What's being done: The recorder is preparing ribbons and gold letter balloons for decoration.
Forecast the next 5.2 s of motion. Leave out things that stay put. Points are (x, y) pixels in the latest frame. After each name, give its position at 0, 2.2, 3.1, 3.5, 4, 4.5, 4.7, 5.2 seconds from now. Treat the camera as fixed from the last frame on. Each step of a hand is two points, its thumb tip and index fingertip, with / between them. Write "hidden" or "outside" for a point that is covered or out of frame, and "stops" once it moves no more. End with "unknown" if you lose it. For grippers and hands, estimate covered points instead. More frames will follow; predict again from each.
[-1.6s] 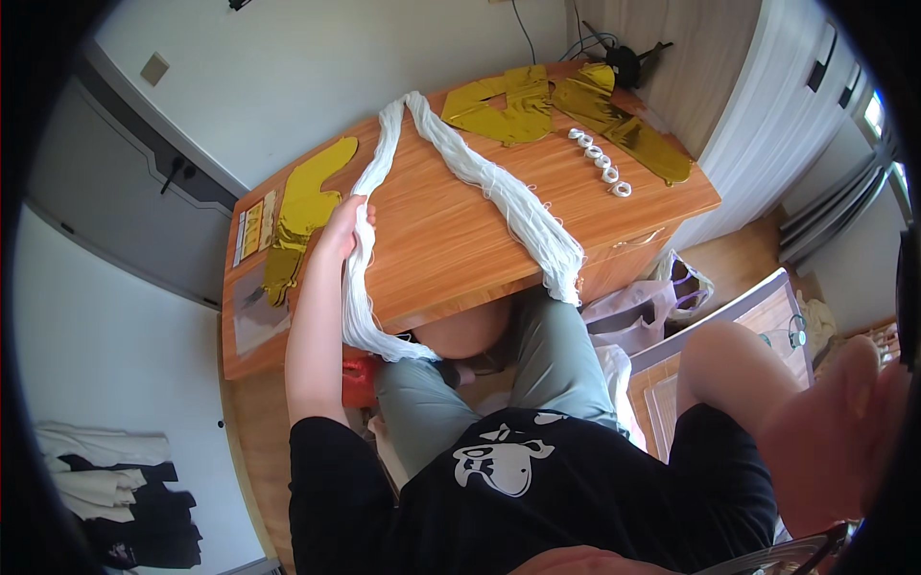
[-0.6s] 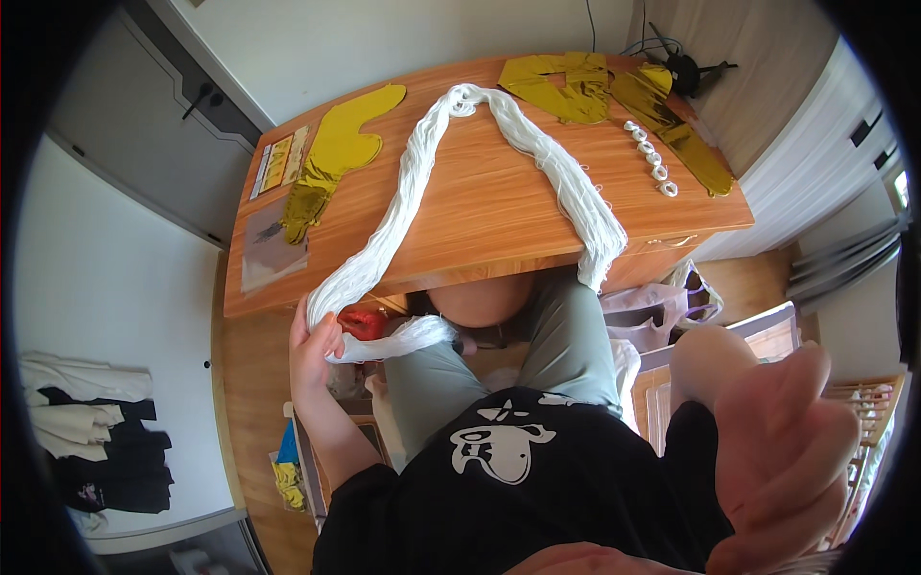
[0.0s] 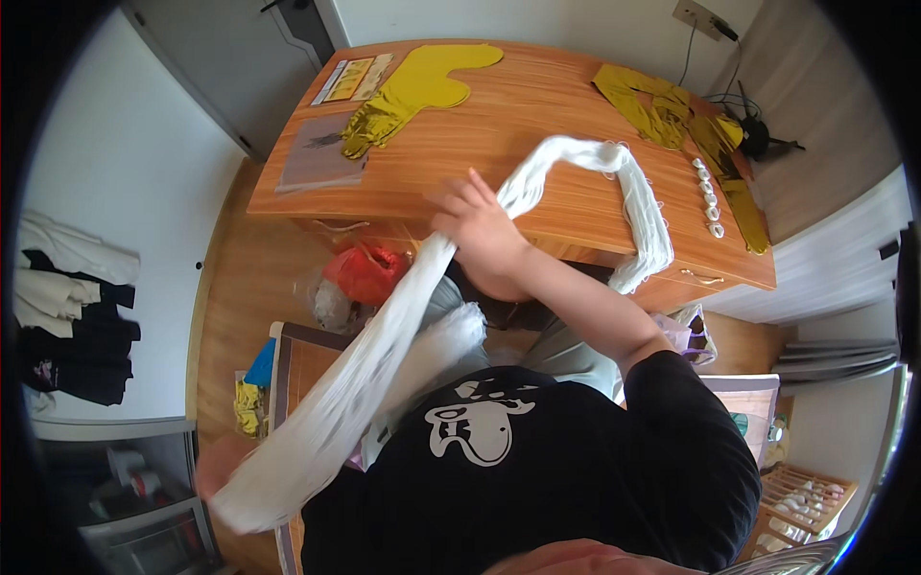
white ribbon bundle: (544, 155) (501, 342) (506, 349) stops
gold letter A balloon: (643, 105) (643, 105) (570, 81) (557, 74) (557, 78) (558, 103) (563, 103) (599, 91)
folded gold letter A balloons: hidden hidden hidden hidden hidden (530, 73) (530, 73) (581, 109)
left hand: (247, 507)/(224, 484) (397, 311)/(391, 291) (523, 115)/(516, 98) (531, 133)/(524, 116) (540, 117)/(537, 106) (546, 127)/(551, 106) (541, 129)/(536, 115) (520, 118)/(513, 113)
right hand: (458, 239)/(430, 213) (609, 332)/(623, 312) (556, 139)/(554, 127) (545, 129)/(549, 129) (553, 119)/(556, 114) (564, 105)/(560, 100) (580, 97)/(577, 92) (670, 75)/(675, 73)

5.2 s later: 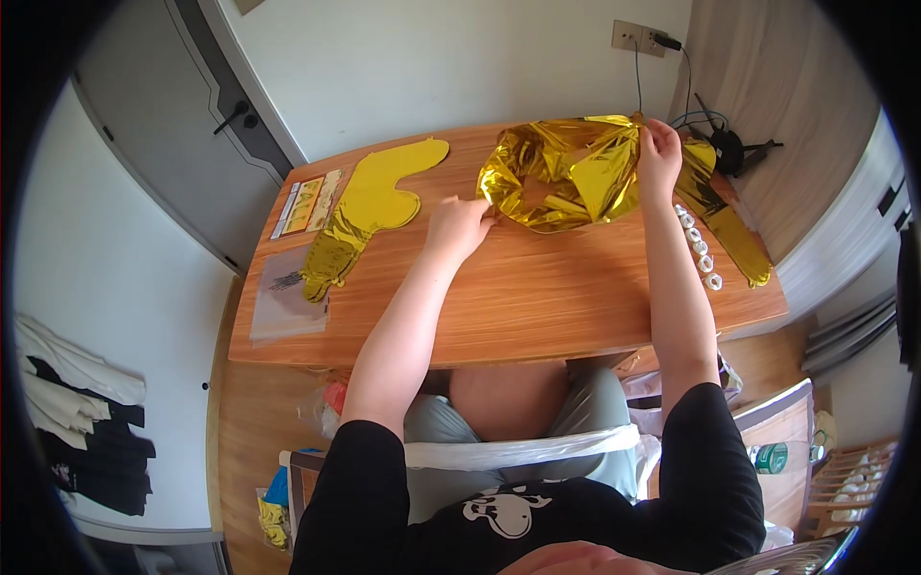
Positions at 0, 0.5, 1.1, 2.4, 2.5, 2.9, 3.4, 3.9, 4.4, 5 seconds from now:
gold letter A balloon: (568, 170) (616, 132) (704, 77) (743, 456) (744, 471) (714, 441) (534, 460) (473, 403) (473, 321) (487, 237)
folded gold letter A balloons: (554, 194) (533, 200) (522, 162) (584, 153) (595, 151) stops
left hand: (492, 220)/(483, 215) (479, 216)/(473, 217) (470, 202)/(460, 214) (614, 221)/(603, 190) (623, 217)/(612, 187) (674, 319)/(682, 278) (523, 472)/(519, 452) (443, 450)/(444, 426) (410, 313)/(409, 286) (370, 282)/(362, 267)
right hand: (640, 127)/(644, 123) (681, 27)/(687, 20) (782, 15)/(786, 13) (824, 462)/(829, 455) (820, 453)/(824, 448) (722, 422)/(742, 427) (525, 463)/(538, 459) (428, 354)/(433, 331) (512, 365)/(525, 336) (555, 257)/(553, 220)

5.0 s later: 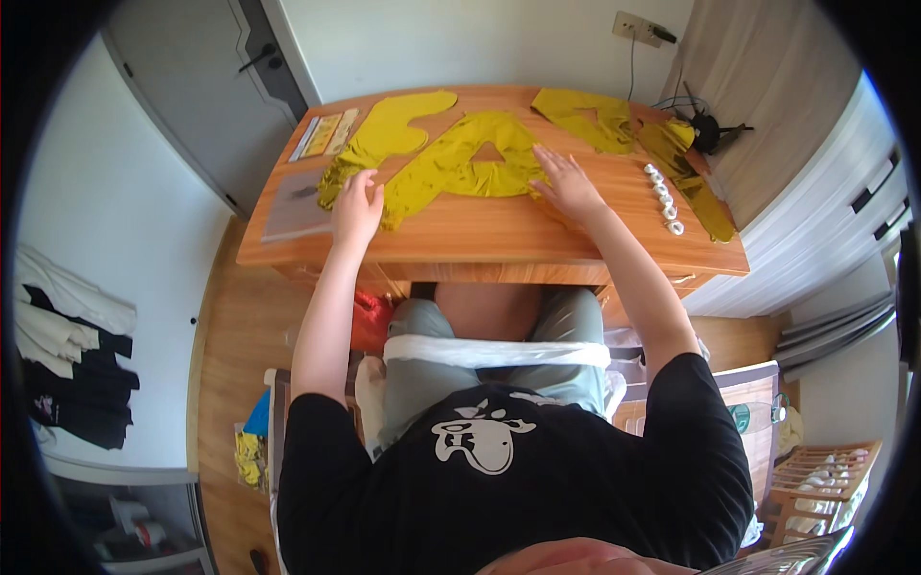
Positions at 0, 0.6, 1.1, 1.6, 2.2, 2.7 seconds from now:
white ribbon bundle: (498, 354) (498, 354) (498, 354) (498, 354) (482, 368) (486, 367)
gold letter A balloon: (478, 165) (563, 213) stops
left hand: (375, 194)/(370, 181) (372, 392)/(359, 380) (358, 427)/(344, 419) (499, 368)/(502, 373) (477, 357)/(480, 345) (476, 356)/(479, 350)
right hand: (534, 186)/(534, 156) (520, 379)/(522, 346) (530, 372)/(525, 345) (562, 366)/(560, 356) (496, 348)/(495, 343) (495, 345)/(494, 341)

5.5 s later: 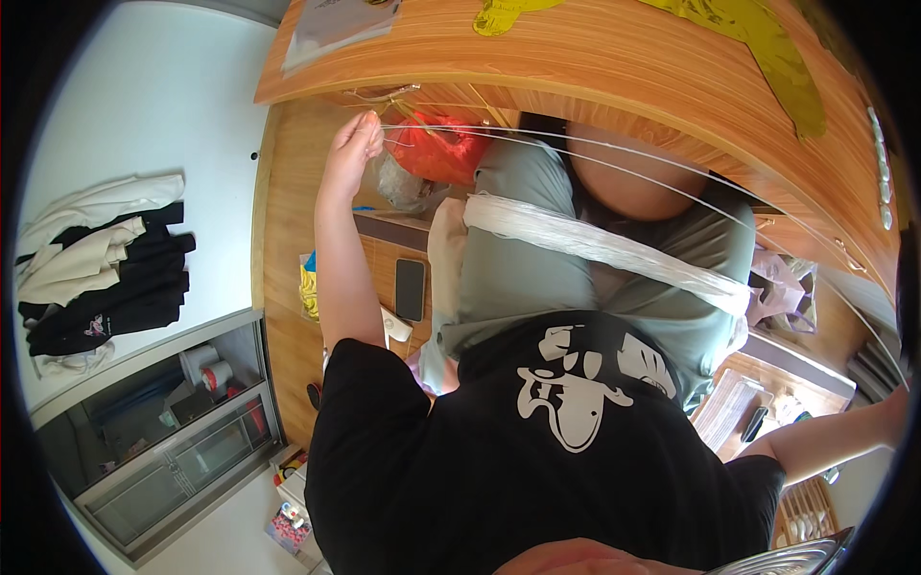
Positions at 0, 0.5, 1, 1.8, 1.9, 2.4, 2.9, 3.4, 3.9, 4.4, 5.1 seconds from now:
single white ribbon strand: (633, 155) (635, 159) (664, 198) (630, 222) (641, 226) (626, 214) (637, 230) (624, 238) (626, 218) (610, 248) (615, 210)
left hand: (371, 112)/(368, 136) (370, 120)/(367, 138) (402, 140)/(405, 148) (638, 240)/(624, 183) (640, 237)/(627, 184) (624, 208)/(617, 164) (626, 224)/(637, 211) (625, 222)/(634, 189) (607, 223)/(623, 185) (596, 224)/(613, 216) (587, 250)/(591, 171)

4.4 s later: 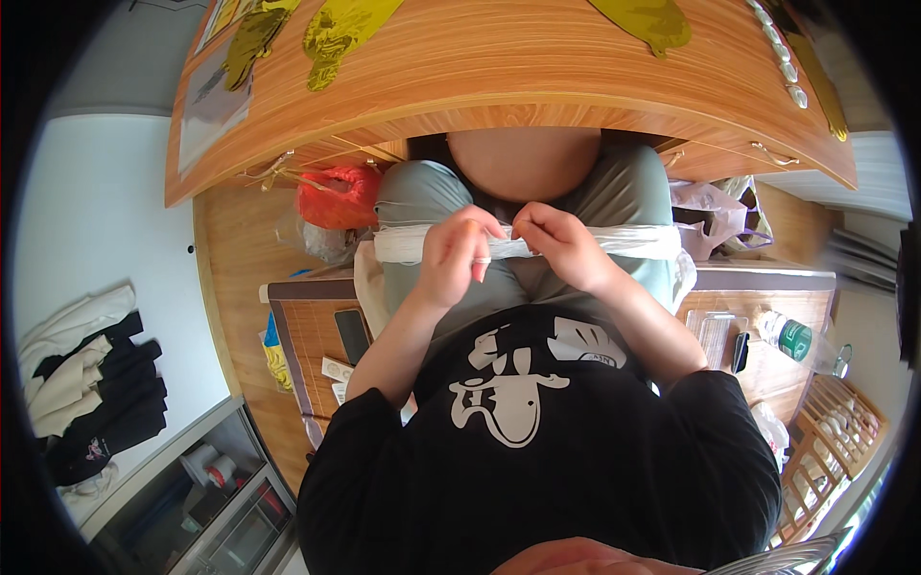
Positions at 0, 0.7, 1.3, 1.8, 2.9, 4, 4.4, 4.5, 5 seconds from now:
single white ribbon strand: (502, 241) (498, 202) (502, 242) (472, 199) (500, 203) (514, 223) (531, 265) (534, 267) (545, 275)
left hand: (474, 225)/(495, 211) (467, 254)/(458, 176) (442, 244)/(456, 180) (433, 235)/(421, 165) (455, 271)/(482, 172) (506, 229)/(516, 170) (537, 282)/(539, 198) (537, 283)/(540, 200) (530, 277)/(533, 209)
right hand: (519, 231)/(517, 242) (522, 232)/(523, 247) (524, 250)/(521, 260) (519, 282)/(518, 287) (500, 246)/(501, 262) (531, 241)/(544, 213) (550, 282)/(538, 247) (551, 288)/(542, 251) (554, 291)/(558, 258)

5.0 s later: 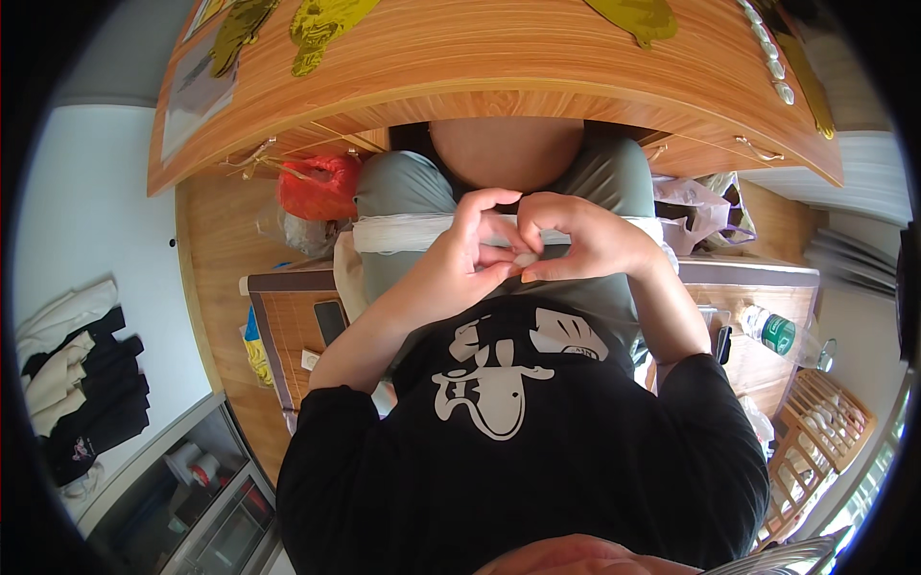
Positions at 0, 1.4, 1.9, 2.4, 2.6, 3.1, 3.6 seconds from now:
single white ribbon strand: (525, 260) (517, 207) (836, 140) (823, 126) (826, 129) (841, 140) (841, 140)
left hand: (510, 265)/(514, 196) (501, 224)/(471, 153) (426, 349)/(379, 275) (294, 574)/outside (288, 562)/outside (330, 155)/(300, 161) (325, 172)/(298, 184)
right hand: (534, 279)/(538, 246) (524, 213)/(511, 207) (788, 147)/(794, 144) (789, 138)/(794, 122) stops

